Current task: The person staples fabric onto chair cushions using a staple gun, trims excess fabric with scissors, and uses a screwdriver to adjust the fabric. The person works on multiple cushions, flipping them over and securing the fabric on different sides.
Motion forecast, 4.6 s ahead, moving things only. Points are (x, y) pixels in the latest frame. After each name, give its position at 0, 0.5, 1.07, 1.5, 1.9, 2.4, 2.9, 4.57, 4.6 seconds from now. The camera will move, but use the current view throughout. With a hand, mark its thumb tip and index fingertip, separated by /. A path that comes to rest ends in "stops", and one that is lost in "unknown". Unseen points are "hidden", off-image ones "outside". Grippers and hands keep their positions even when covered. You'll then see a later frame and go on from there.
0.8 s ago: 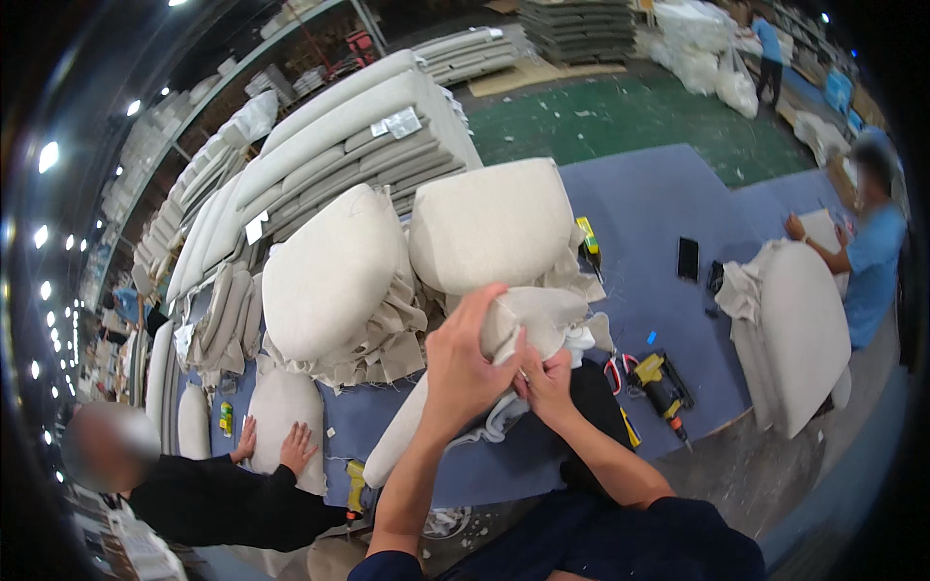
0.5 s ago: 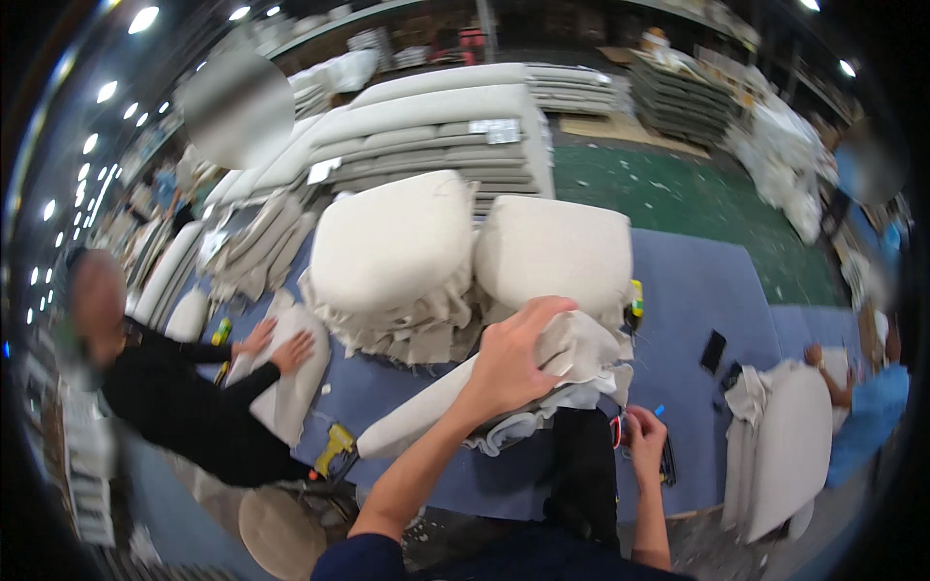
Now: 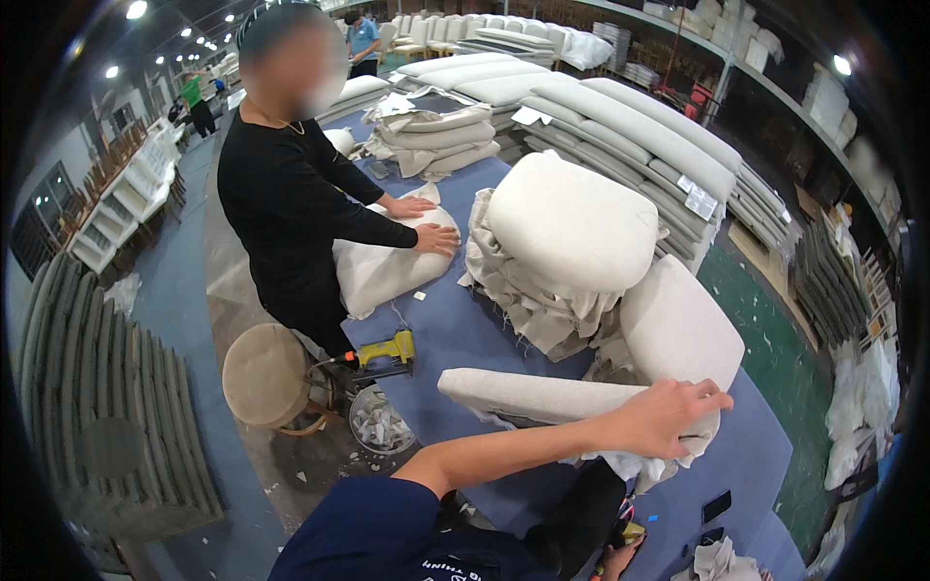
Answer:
beige fabric-covered chair cushion: (581, 411) (563, 403) (564, 404) (617, 403) (622, 415) (561, 407) (575, 410) (519, 402) (523, 402)
yellow pneumatic staple gun: (628, 540) (651, 548) (692, 530) (753, 468) (749, 474) (705, 488) (664, 565) outside outside
left hand: (678, 450)/(724, 408) (666, 443)/(706, 401) (670, 444)/(708, 399) (655, 395)/(683, 365) (649, 394)/(678, 367) (650, 433)/(692, 378) (536, 415)/(546, 363) (479, 408)/(514, 388) (484, 409)/(521, 389)
right hand: (607, 543)/(633, 537) (638, 536)/(661, 529) (694, 529)/(717, 517) (690, 474)/(706, 441) (679, 466)/(688, 434) (697, 475)/(709, 451) (641, 572)/(653, 559) (619, 431)/(638, 426) (617, 432)/(636, 427)

